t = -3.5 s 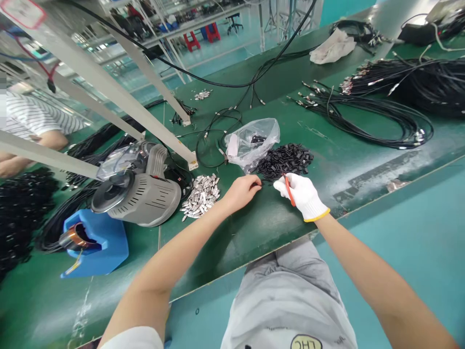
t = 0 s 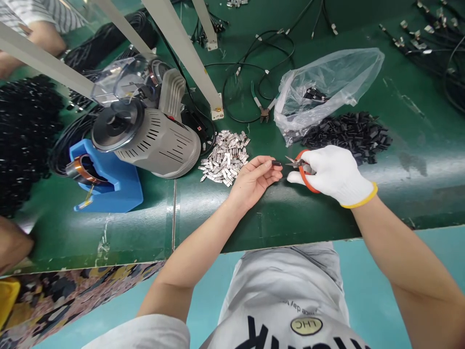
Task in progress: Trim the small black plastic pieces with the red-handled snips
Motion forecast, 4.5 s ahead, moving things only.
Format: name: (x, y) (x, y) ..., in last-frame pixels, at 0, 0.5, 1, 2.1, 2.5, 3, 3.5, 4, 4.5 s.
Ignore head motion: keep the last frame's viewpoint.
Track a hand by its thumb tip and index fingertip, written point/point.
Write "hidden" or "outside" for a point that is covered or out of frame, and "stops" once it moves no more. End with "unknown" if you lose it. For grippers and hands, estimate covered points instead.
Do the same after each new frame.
red-handled snips: (301, 167) (303, 166) (303, 164) (303, 165) (295, 171) stops
left hand: (273, 162)/(272, 163) (275, 165)/(275, 163) (277, 167)/(277, 166) (282, 169)/(277, 162) stops
right hand: (291, 174)/(305, 170) (293, 172)/(304, 167) (294, 170)/(305, 167) (291, 172)/(304, 168) (287, 178)/(303, 173) (287, 180)/(305, 173) stops

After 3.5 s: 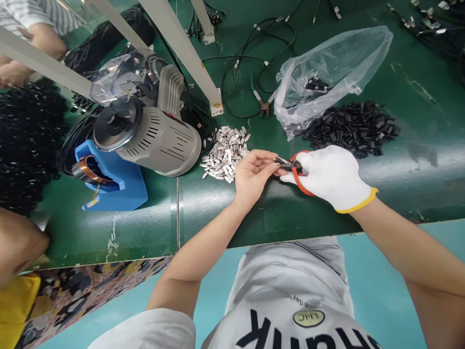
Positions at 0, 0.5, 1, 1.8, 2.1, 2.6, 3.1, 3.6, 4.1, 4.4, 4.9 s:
small black plastic piece: (278, 161) (278, 163) (281, 161) (282, 165) (282, 163) (283, 167) (284, 168) (286, 170) stops
left hand: (284, 163)/(275, 158) (285, 164)/(272, 162) (284, 163)/(278, 160) (287, 168)/(278, 166) (286, 166)/(281, 163) (289, 171)/(282, 170) (290, 172)/(282, 172) (289, 174)/(282, 174) (292, 175)/(283, 176) stops

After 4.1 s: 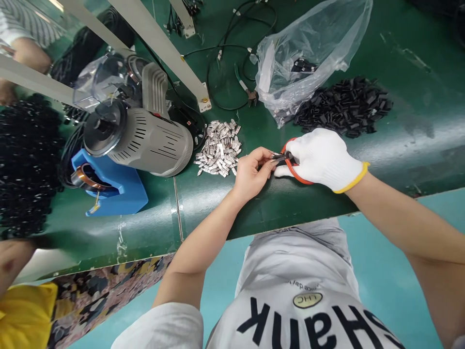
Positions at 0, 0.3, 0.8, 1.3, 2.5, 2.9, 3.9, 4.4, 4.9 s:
red-handled snips: (288, 159) (288, 159) (288, 158) (287, 158) (284, 168) (284, 169) (316, 121) (290, 153) (291, 150)
small black plastic piece: (275, 157) (274, 157) (276, 157) (275, 154) (270, 169) (268, 170) (270, 150) (268, 148) (264, 147)
left hand: (280, 160)/(273, 163) (280, 161)/(272, 163) (282, 161)/(272, 163) (280, 158)/(275, 158) (268, 169)/(269, 170) (267, 170)/(270, 170) (271, 150)/(269, 147) (272, 151)/(269, 145) (266, 148)/(260, 146)
right hand: (278, 169)/(296, 157) (278, 169)/(297, 157) (277, 169)/(295, 157) (278, 167)/(296, 156) (266, 182)/(289, 172) (264, 187)/(291, 173) (318, 109)/(293, 139) (282, 164)/(297, 153) (280, 163)/(295, 151)

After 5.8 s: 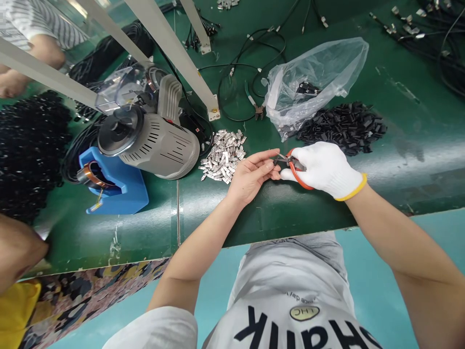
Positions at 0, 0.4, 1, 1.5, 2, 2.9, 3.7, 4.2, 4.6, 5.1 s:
left hand: (276, 164)/(278, 153) (273, 161)/(269, 158) (277, 163)/(270, 161) (278, 165)/(271, 163) stops
right hand: (285, 171)/(297, 165) (284, 171)/(295, 165) (283, 174)/(297, 167) (280, 176)/(297, 167) stops

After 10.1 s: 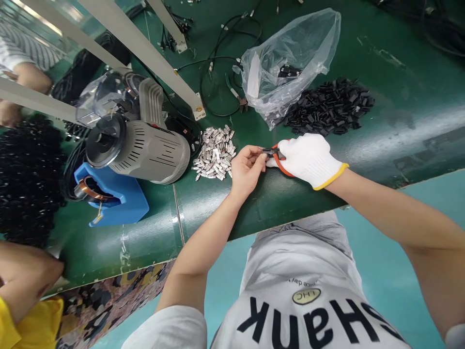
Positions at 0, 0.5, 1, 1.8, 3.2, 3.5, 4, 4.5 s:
red-handled snips: (276, 154) (276, 155) (308, 150) (330, 152) (297, 167) (295, 168) stops
small black plastic piece: (265, 152) (265, 152) (299, 146) (292, 149) (274, 167) (273, 168) stops
left hand: (270, 155)/(263, 154) (268, 154)/(263, 152) (305, 145)/(297, 146) (294, 152)/(290, 149) (273, 167)/(271, 164) (271, 166)/(270, 163) stops
right hand: (272, 160)/(288, 152) (270, 160)/(287, 153) (295, 155)/(317, 152) (314, 155)/(320, 154) (293, 176)/(309, 162) (291, 175)/(307, 163) (291, 174)/(308, 165) (289, 179)/(312, 169)

